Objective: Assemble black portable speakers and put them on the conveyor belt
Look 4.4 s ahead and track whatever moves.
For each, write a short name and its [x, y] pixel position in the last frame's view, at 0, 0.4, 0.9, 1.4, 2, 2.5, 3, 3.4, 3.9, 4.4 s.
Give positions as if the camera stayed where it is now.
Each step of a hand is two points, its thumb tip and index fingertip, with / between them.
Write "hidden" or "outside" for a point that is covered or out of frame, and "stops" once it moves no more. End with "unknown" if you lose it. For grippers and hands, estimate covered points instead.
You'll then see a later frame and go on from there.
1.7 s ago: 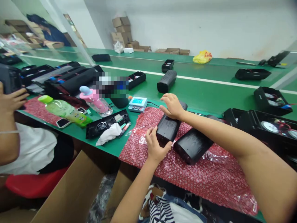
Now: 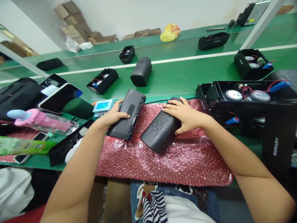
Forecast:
black textured portable speaker: [127, 115] [127, 115] [128, 115] [127, 115] [127, 115] [127, 115] [127, 115] [127, 115] [128, 115] [138, 116]
black textured portable speaker: [163, 126] [159, 127] [155, 126] [155, 126] [155, 125] [155, 125] [155, 125] [155, 125] [157, 126] [164, 129]
left hand: [131, 115]/[125, 100] [129, 116]/[125, 101] [129, 116]/[124, 101] [129, 116]/[125, 101] [129, 116]/[124, 101] [129, 116]/[124, 101] [129, 116]/[124, 101] [128, 115]/[124, 101] [130, 113]/[125, 101] [142, 117]/[132, 101]
right hand: [175, 133]/[161, 111] [169, 132]/[157, 114] [164, 129]/[155, 112] [163, 128]/[154, 112] [162, 129]/[154, 112] [163, 128]/[154, 112] [163, 129]/[153, 112] [163, 129]/[154, 112] [170, 131]/[155, 112] [174, 135]/[165, 119]

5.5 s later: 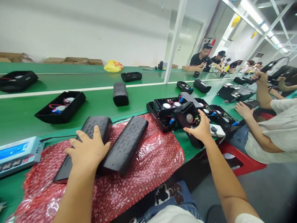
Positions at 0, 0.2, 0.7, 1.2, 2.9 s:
open speaker housing with drivers and battery: [187, 116] [176, 140] [177, 140] [185, 139] [185, 139]
open speaker housing with drivers and battery: [61, 107] [61, 107] [61, 107] [61, 107] [123, 76]
left hand: [113, 138]/[95, 128] [113, 139]/[95, 128] [112, 139]/[94, 128] [109, 140]/[93, 129] [113, 92]/[104, 67]
right hand: [186, 127]/[198, 110] [184, 150]/[180, 126] [189, 144]/[171, 131] [157, 144]/[147, 135] [193, 102]/[194, 96]

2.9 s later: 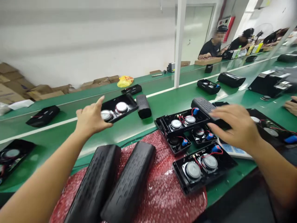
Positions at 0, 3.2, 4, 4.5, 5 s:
black textured portable speaker: [130, 182] [121, 205] [57, 201] [59, 176] [15, 199]
open speaker housing with drivers and battery: [116, 110] [194, 153] stops
left hand: [115, 121]/[103, 98] [133, 221]/[103, 166] [61, 219]/[20, 166] [84, 186]/[32, 155] [87, 204]/[26, 157]

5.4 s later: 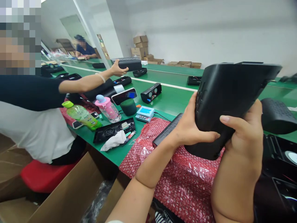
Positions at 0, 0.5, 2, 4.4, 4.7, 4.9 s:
black textured portable speaker: [167, 131] [167, 131] [167, 131] [167, 131] [173, 130] [174, 133]
black textured portable speaker: [227, 108] [228, 111] [239, 111] [208, 102] [210, 105] [214, 104]
right hand: [220, 117]/[240, 95] [246, 100]/[231, 87] [243, 101]/[235, 88] [212, 96]/[209, 100] [210, 102]/[214, 105] [204, 112]/[211, 114]

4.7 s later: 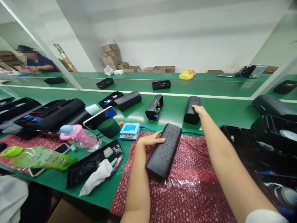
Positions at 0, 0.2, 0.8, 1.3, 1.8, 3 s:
black textured portable speaker: [164, 151] [166, 151] [175, 141] [172, 145] [170, 146] [171, 141]
black textured portable speaker: [193, 110] [196, 111] [202, 126] stops
left hand: [165, 140]/[164, 132] [170, 143]/[170, 134] [164, 129]/[174, 130] [161, 132]/[175, 131] [159, 134]/[175, 133] [160, 131]/[174, 131]
right hand: [191, 106]/[196, 108] [189, 118]/[195, 118] [181, 136]/[186, 117] [174, 145]/[182, 120] [169, 151]/[179, 122] [173, 148]/[177, 125]

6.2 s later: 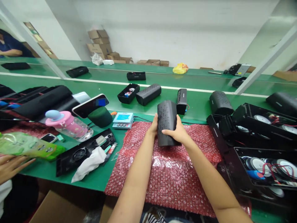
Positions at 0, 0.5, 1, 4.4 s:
black textured portable speaker: [168, 123] [167, 110] [166, 100] [166, 100]
open speaker housing with drivers and battery: [268, 168] [268, 168] [268, 168] [272, 205]
open speaker housing with drivers and battery: [182, 101] [182, 101] hidden [185, 150]
left hand: [156, 113]/[167, 115] [157, 113]/[158, 114] [163, 116]/[162, 116] unknown

